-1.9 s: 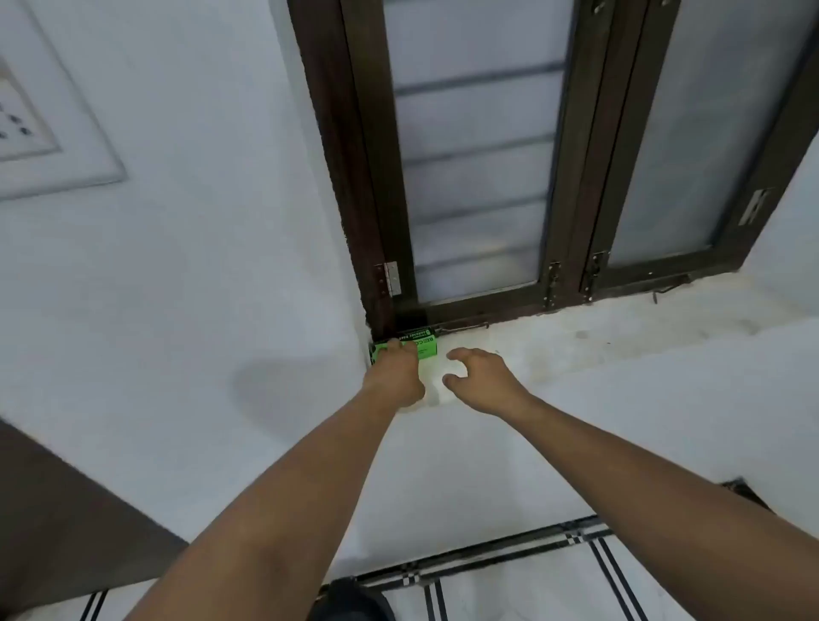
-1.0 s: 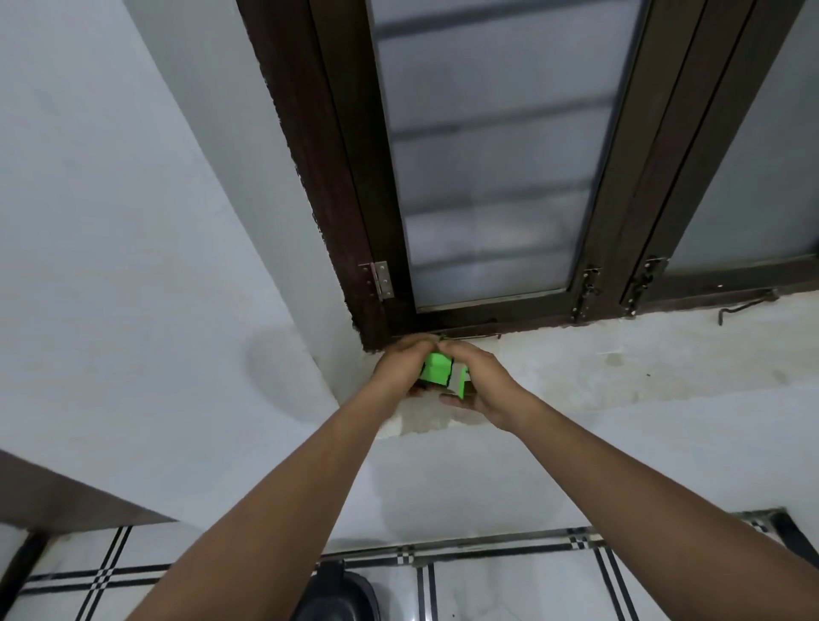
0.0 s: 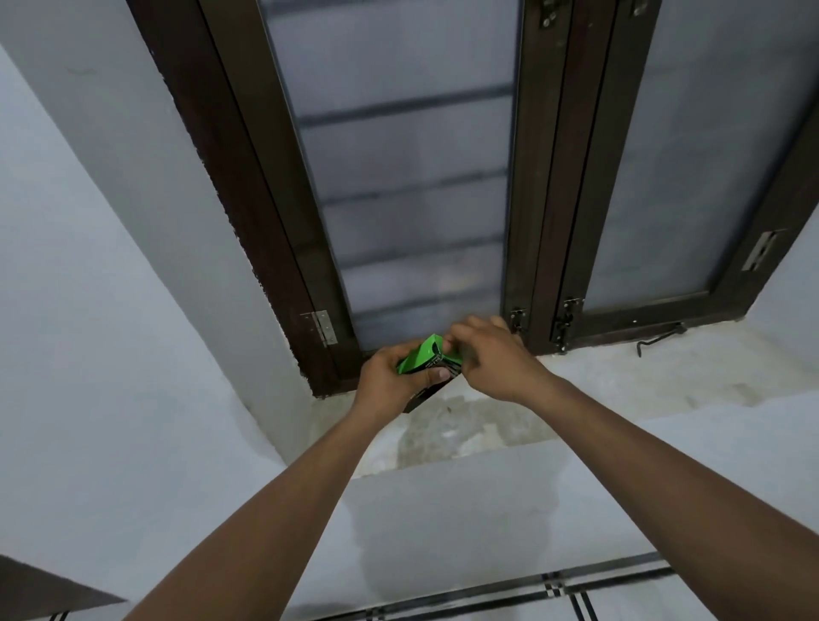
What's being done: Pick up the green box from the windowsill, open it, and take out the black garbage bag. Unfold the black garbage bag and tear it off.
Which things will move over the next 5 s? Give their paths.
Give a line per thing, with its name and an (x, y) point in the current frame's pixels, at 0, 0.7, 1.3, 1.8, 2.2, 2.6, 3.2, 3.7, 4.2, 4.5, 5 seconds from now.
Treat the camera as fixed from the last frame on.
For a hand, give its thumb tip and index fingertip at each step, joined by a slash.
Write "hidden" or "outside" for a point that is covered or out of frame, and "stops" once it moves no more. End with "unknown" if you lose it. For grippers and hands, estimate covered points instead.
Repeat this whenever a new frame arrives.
green and black cardboard box: (426, 368) (435, 358) (445, 353) (471, 323) (421, 326) (413, 384) (357, 397) stops
roll of black garbage bags: hidden hidden hidden (488, 364) (491, 356) (486, 372) (456, 372) (423, 382) (417, 379) (418, 379) (409, 387)
left hand: (449, 372)/(436, 348) (458, 377)/(441, 340) (460, 375)/(437, 332) (460, 345)/(471, 310) (429, 349)/(409, 311) (423, 410)/(408, 380) (463, 361)/(473, 371) (448, 371)/(444, 373) (444, 381)/(436, 367) (436, 376)/(441, 366) (438, 384)/(435, 374)
right hand: (470, 358)/(443, 351) (453, 357)/(457, 352) (469, 334)/(476, 333) (486, 345)/(462, 351) (499, 353)/(497, 356) (501, 374)/(490, 367) (468, 359)/(458, 375) (510, 369)/(505, 354) (463, 344)/(492, 346) (469, 370)/(474, 376) (560, 365)/(523, 340)

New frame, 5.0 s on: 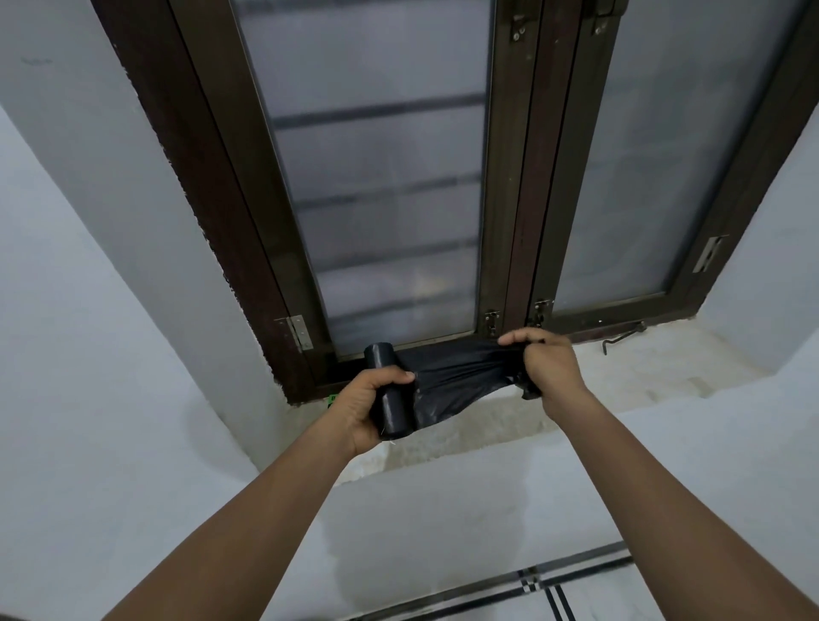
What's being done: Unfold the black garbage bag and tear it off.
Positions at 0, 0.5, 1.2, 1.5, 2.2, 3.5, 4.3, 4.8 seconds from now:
roll of black garbage bags: (388, 391) (398, 384) (386, 399) (398, 394) (404, 397) (404, 390) (411, 421) (401, 401)
black garbage bag: (467, 378) (462, 377) (462, 386) (467, 404) (467, 411) (441, 385) (491, 385) (475, 392)
left hand: (417, 386)/(414, 377) (422, 378)/(423, 369) (412, 385)/(413, 380) (424, 380)/(420, 375) (434, 384)/(426, 368) (426, 379)/(423, 369) (425, 407)/(428, 401) (429, 375)/(409, 371)
right hand: (534, 364)/(499, 341) (435, 377)/(453, 383) (478, 355)/(487, 359) (431, 377)/(458, 394) (438, 385)/(444, 381) (448, 385)/(444, 377) (473, 341)/(475, 354) (486, 370)/(471, 347)

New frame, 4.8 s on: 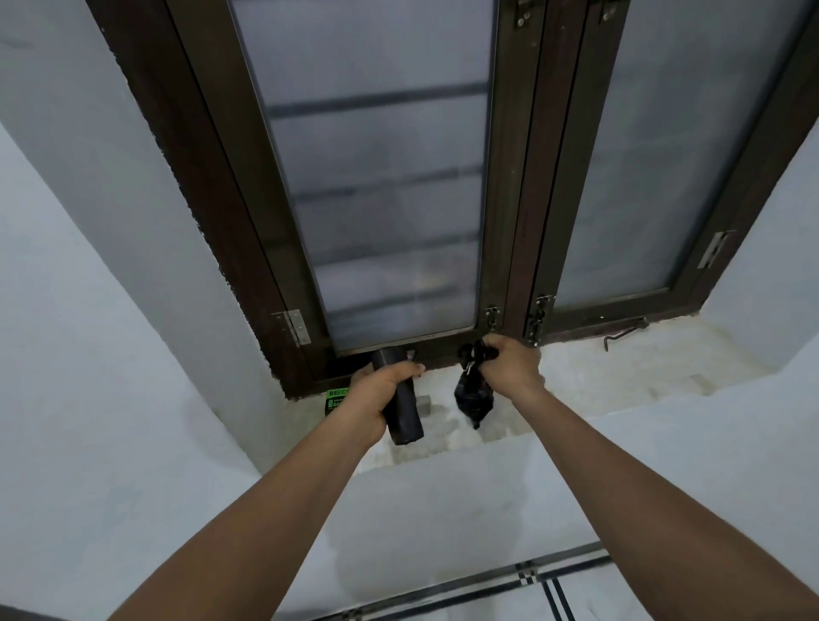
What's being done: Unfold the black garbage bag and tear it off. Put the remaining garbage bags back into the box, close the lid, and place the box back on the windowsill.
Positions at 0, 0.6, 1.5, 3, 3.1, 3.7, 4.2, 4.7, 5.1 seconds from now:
green and black cardboard box: (339, 401) (339, 401) (339, 401) (351, 385) (352, 385) (356, 380) stops
roll of black garbage bags: (399, 397) (421, 381) (443, 375) (391, 347) (385, 348) (360, 355) hidden hidden hidden
black garbage bag: (475, 388) (476, 363) (444, 380) stops
left hand: (427, 371)/(408, 367) (412, 356)/(402, 357) (423, 370)/(424, 363) (378, 384)/(370, 345) (376, 384)/(368, 346) (372, 384)/(358, 345) (360, 368)/(362, 360) (372, 389)/(357, 361) (372, 386)/(347, 354)
right hand: (486, 366)/(471, 343) (495, 388)/(479, 383) (446, 362)/(459, 366) (402, 348)/(393, 333) (396, 347)/(381, 336) (368, 352)/(351, 339) (397, 354)/(394, 334) (359, 352)/(360, 347) (355, 354)/(346, 349)

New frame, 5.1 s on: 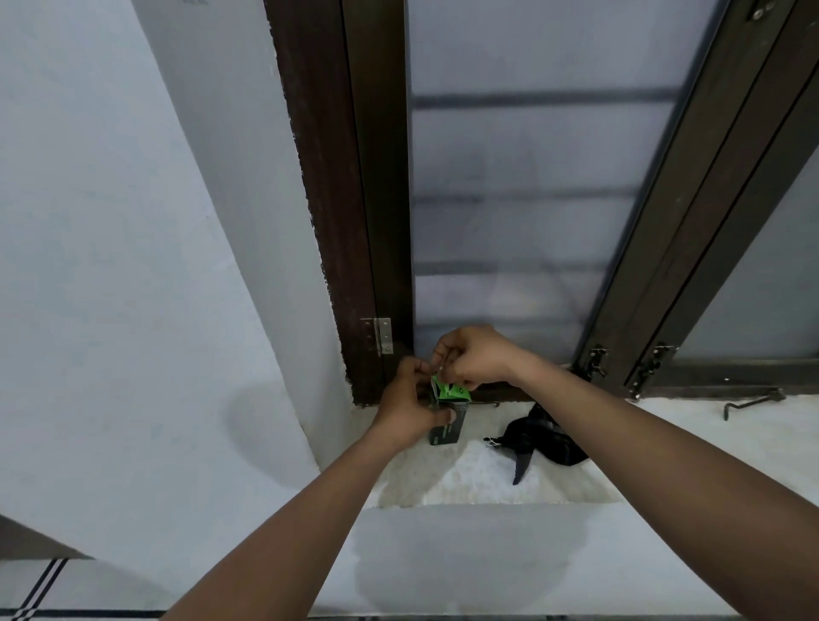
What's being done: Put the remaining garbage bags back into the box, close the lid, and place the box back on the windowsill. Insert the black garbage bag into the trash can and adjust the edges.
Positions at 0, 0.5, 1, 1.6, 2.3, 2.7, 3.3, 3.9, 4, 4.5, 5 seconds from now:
green and black cardboard box: (448, 412) (446, 412) (444, 410) (438, 399) (403, 418) (385, 433) stops
black garbage bag: (543, 437) (543, 437) (543, 437) (543, 437) (543, 437) (567, 428) (592, 450) (576, 465) (561, 465) outside outside
left hand: (455, 416)/(431, 373) (455, 411)/(432, 370) (447, 408)/(433, 375) (429, 356)/(408, 372) (361, 415)/(367, 416) (432, 408)/(435, 414) (524, 416)/(525, 420) (543, 416)/(520, 403) (512, 416)/(513, 436) (508, 550)/(484, 512) outside
right hand: (445, 378)/(434, 370) (443, 376)/(425, 370) (442, 387)/(438, 383) (448, 424)/(457, 387) (429, 416)/(426, 415) (528, 435)/(506, 401) (542, 413)/(534, 421) (548, 416)/(528, 406) (547, 420)/(538, 407) (530, 544)/(509, 543) outside

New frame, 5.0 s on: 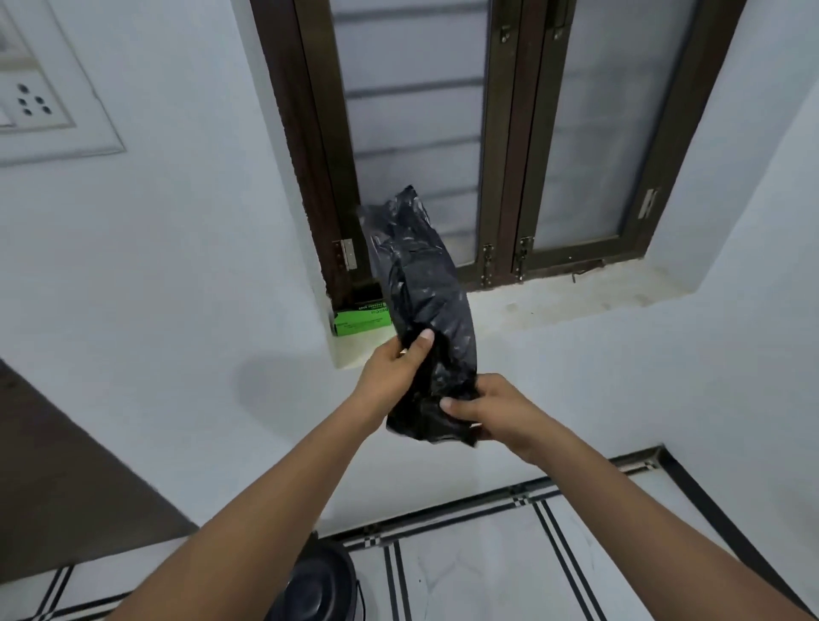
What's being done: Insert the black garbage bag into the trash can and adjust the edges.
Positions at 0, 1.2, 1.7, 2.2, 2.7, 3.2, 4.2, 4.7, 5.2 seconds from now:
black garbage bag: (425, 320) outside outside outside outside outside (197, 612) (236, 608) (296, 581)
left hand: (435, 330)/(433, 341) outside outside outside (1, 605)/outside outside/(64, 610) outside/(188, 590) outside/(221, 600) (293, 598)/(295, 567)
right hand: (441, 401)/(434, 396) outside outside outside (113, 617)/(79, 612) (129, 593)/(152, 546) (247, 558)/(270, 561) outside/(282, 608) (311, 605)/(311, 566)

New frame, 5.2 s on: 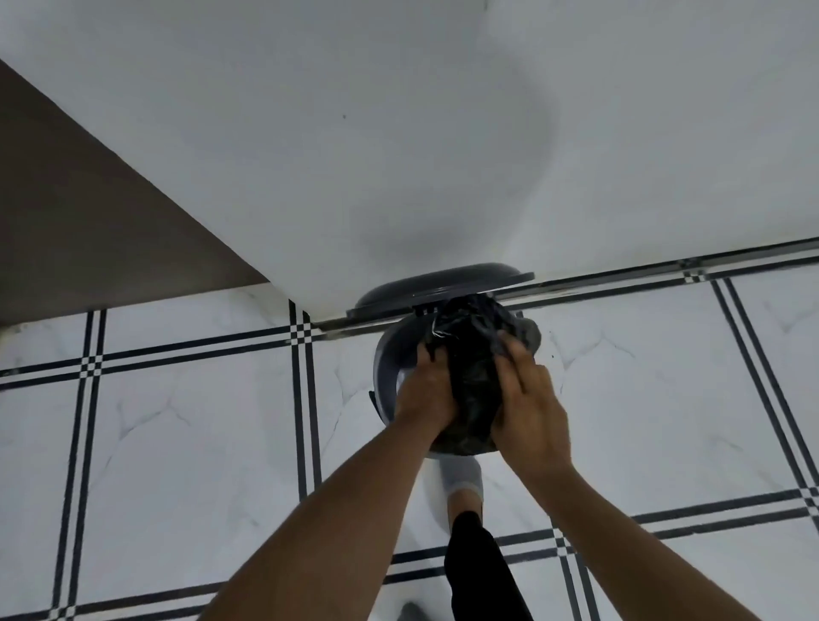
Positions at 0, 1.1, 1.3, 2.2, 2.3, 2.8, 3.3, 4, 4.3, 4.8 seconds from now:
black garbage bag: (471, 369) (444, 366) (447, 366) (446, 361) (446, 363) (448, 380) (445, 380) stops
left hand: (449, 384)/(439, 342) (411, 332)/(413, 329) (405, 333)/(404, 314) (383, 355)/(384, 352) (386, 366)/(384, 354) (408, 437)/(388, 394) (406, 409)/(399, 433) (403, 447)/(398, 446) (401, 461)/(396, 455) (384, 412)/(384, 408)
right hand: (505, 405)/(498, 350) (521, 347)/(500, 345) (524, 340)/(502, 324) (531, 366)/(519, 357) (532, 372)/(515, 361) (525, 407)/(511, 378) (523, 437)/(506, 400) (514, 426)/(506, 414) (515, 414)/(507, 406) (520, 386)/(517, 386)

